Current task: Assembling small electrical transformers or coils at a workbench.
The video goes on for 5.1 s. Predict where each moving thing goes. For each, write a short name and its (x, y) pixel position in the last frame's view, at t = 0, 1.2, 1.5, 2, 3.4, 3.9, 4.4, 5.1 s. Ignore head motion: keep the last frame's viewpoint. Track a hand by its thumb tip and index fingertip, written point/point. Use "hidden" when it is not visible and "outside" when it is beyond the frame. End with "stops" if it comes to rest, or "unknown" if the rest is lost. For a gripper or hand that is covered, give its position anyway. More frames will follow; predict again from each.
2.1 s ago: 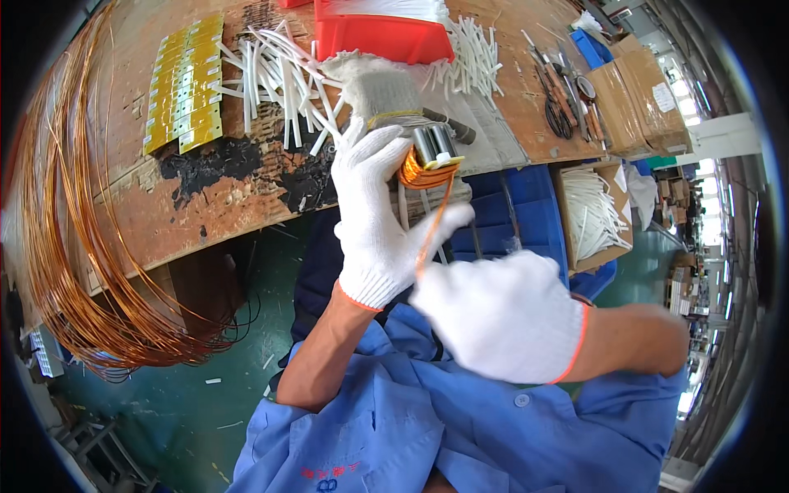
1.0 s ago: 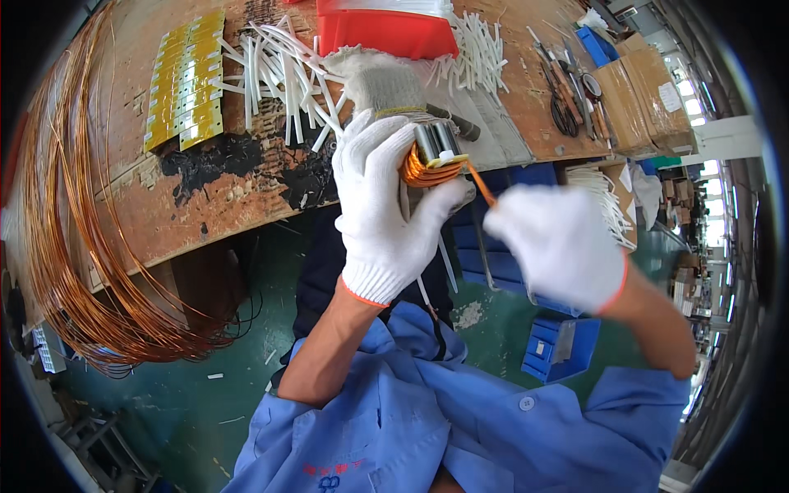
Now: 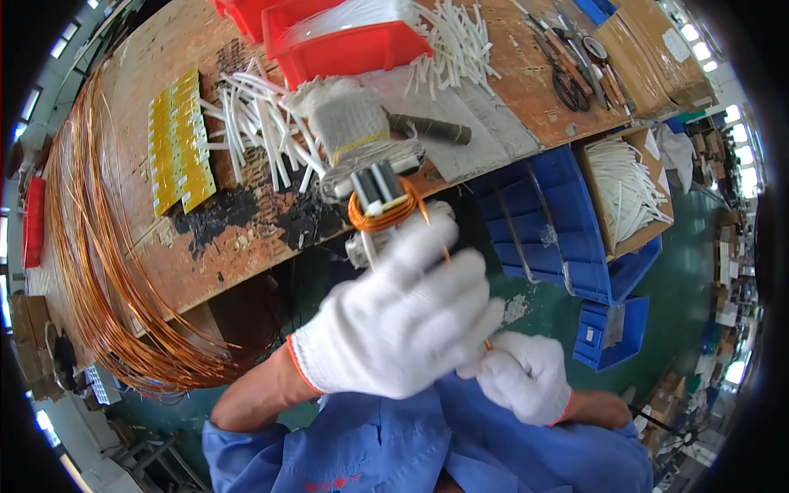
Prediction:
copper-wound transformer coil: (382, 200) (421, 213) (486, 239) (503, 249) hidden hidden hidden (382, 197)
white insulating sleeve: hidden (562, 254) hidden hidden (502, 309) (472, 299) (475, 292) (452, 297)
left hand: (440, 332)/(481, 302) (490, 331)/(515, 322) (511, 341)/(545, 332) (513, 345)/(546, 335) (425, 255)/(472, 233) (423, 251)/(468, 231) (391, 226)/(429, 206) (503, 349)/(479, 325)
right hand: (483, 362)/(467, 374) (551, 302)/(555, 277) (550, 359)/(560, 338) (541, 364)/(558, 347) (518, 312)/(482, 317) (522, 363)/(511, 362) (523, 361)/(512, 356) (486, 385)/(488, 389)

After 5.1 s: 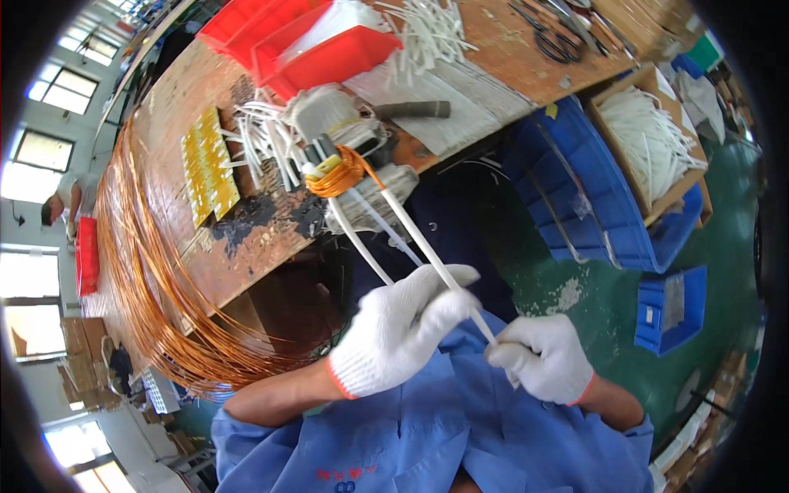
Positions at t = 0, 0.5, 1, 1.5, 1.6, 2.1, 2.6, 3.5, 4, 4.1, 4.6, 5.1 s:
copper-wound transformer coil: (333, 168) (333, 168) (333, 168) (332, 168) (334, 167) (340, 164) (343, 165) (348, 161) (344, 163) stops
white insulating sleeve: (432, 256) (379, 210) (350, 198) (348, 182) (345, 186) (354, 188) (353, 191) (362, 185) (360, 186) (356, 186) stops
left hand: (474, 300)/(464, 283) (377, 210)/(415, 199) (344, 208)/(374, 226) (336, 213)/(311, 134) (335, 212)/(316, 132) (345, 205)/(322, 124) (344, 209)/(325, 124) (349, 205)/(329, 127) (345, 203)/(326, 125) stops
right hand: (488, 355)/(494, 361) (446, 389)/(459, 381) (408, 389)/(419, 376) (460, 253)/(456, 260) (474, 158)/(472, 154) (392, 258)/(374, 250) (338, 211)/(358, 239) (365, 245)/(368, 227) (461, 216)/(446, 188) (413, 240)/(385, 222) (369, 217)/(358, 210) (364, 231)/(365, 237)

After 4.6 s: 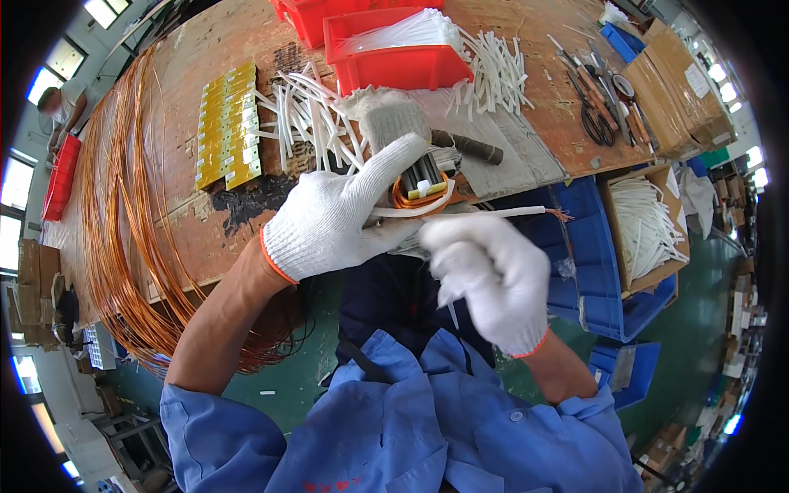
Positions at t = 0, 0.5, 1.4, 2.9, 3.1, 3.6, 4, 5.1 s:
copper-wound transformer coil: (422, 185) (420, 184) (404, 192) (436, 181) (416, 174) outside outside hidden
white insulating sleeve: (417, 211) (416, 211) (392, 215) hidden hidden hidden hidden hidden
large red plastic bin: (318, 12) (318, 12) (318, 12) (318, 12) (318, 12) (318, 12) outside (363, 1)
metal vise handle: hidden hidden hidden (456, 269) (414, 290) stops
left hand: (396, 225)/(410, 136) (399, 226)/(410, 137) (405, 224)/(410, 140) (453, 192)/(412, 165) (433, 175)/(410, 147) (285, 6)/outside (314, 12)/outside (238, 174)/(235, 133)
right hand: (444, 251)/(430, 240) (433, 263)/(423, 267) (416, 187)/(424, 173) (465, 278)/(478, 266) (472, 235)/(486, 186) (305, 77)/(306, 97) outside (407, 300)/(398, 276)

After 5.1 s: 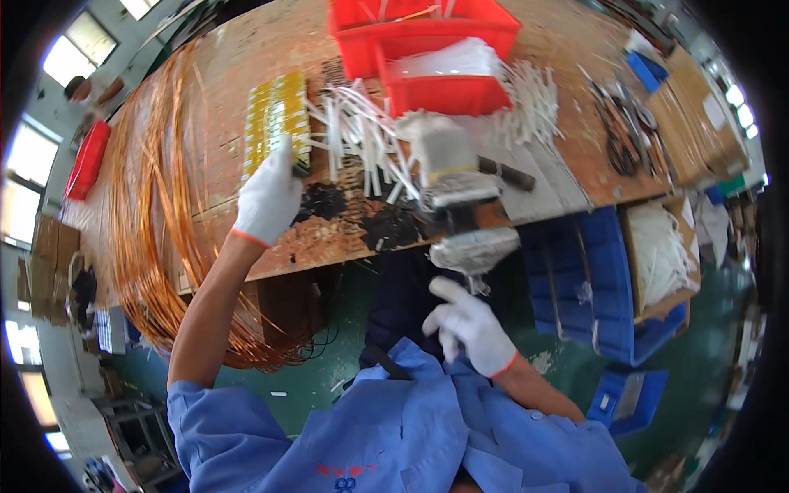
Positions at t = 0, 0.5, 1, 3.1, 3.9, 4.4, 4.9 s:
metal vise handle: (478, 287) (464, 317) (459, 304) (480, 286) stops
transformer core with yellow plate: (300, 166) (469, 192) (476, 199) (480, 214) stops
length of copper wire strands: hidden hidden hidden (410, 291) (383, 286) (379, 293) (438, 321)
left hand: (287, 179)/(286, 139) (480, 213)/(463, 152) (469, 214)/(453, 164) (255, 147)/(264, 153) (257, 195)/(272, 193) (427, 321)/(434, 319) (394, 283)/(407, 273)
right hand: (443, 313)/(434, 290) (445, 297)/(429, 273) (390, 383)/(390, 372) (563, 441)/(560, 442) (525, 391)/(520, 389) (455, 370)/(457, 345) (455, 335)/(449, 328)

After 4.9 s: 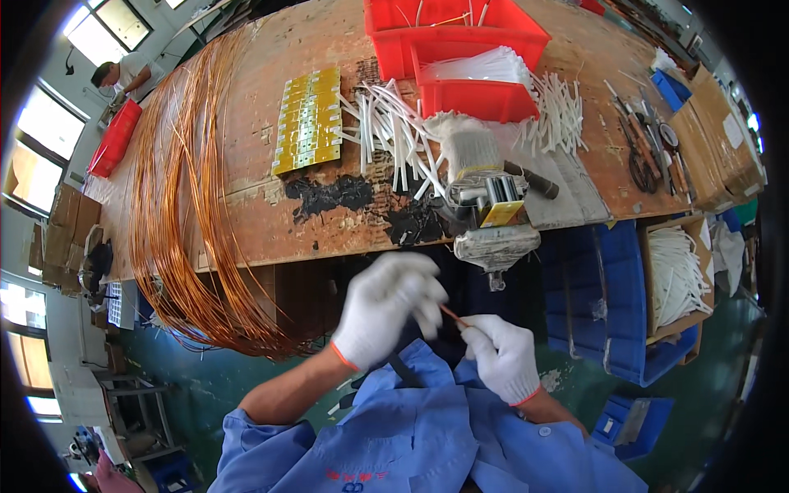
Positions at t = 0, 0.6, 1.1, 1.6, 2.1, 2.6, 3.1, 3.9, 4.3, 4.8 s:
length of copper wire strands: (454, 317) (480, 304) (467, 328) (474, 327) (482, 324) (468, 338) (478, 330) (472, 340) stops
white insulating sleeve: hidden hidden (401, 342) (401, 352) (400, 362) (440, 339) (442, 339) (447, 339) (447, 343) (390, 328)
left hand: (413, 273)/(427, 265) (403, 181)/(410, 177) (456, 307)/(438, 335) (449, 300)/(439, 321) (429, 296)/(424, 314) (450, 349)/(456, 329) (434, 315)/(431, 309) (435, 351)/(460, 317) (431, 351)/(457, 317) (428, 346)/(455, 314)
right hand: (469, 332)/(464, 324) (502, 320)/(490, 305) (485, 335)/(480, 319) (477, 338)/(483, 324) (488, 334)/(485, 321) (477, 349)/(473, 336) (483, 343)/(484, 333) (478, 352)/(474, 335) stops

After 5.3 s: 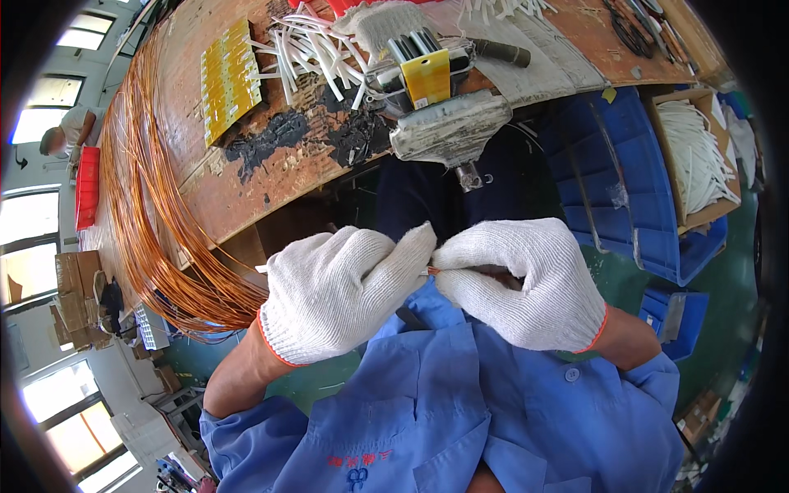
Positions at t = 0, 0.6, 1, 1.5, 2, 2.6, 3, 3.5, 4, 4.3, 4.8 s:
length of copper wire strands: (433, 271) (434, 273) (435, 274) (431, 269) (433, 266) (434, 267) (432, 284) (429, 267) (419, 253) (422, 268) (423, 265)
white insulating sleeve: (343, 270) (336, 270) (337, 264) (391, 264) (400, 265) (418, 267) (344, 272) (339, 251) (340, 253) (375, 270) (330, 252)
left hand: (401, 284)/(417, 236) (396, 290)/(413, 242) (399, 288)/(403, 237) (395, 283)/(380, 246) (399, 280)/(398, 236) (407, 281)/(425, 239) (402, 290)/(413, 263) (412, 287)/(377, 271) (413, 269)/(397, 257) (405, 283)/(412, 276) (393, 282)/(355, 263)
right hand: (447, 283)/(441, 265) (442, 292)/(443, 275) (435, 294)/(431, 207) (428, 301)/(413, 204) (426, 294)/(415, 193) (452, 288)/(449, 267) (446, 298)/(447, 279) (449, 275)/(458, 267) (449, 262)/(461, 253) (448, 278)/(449, 266) (443, 273)/(449, 267)

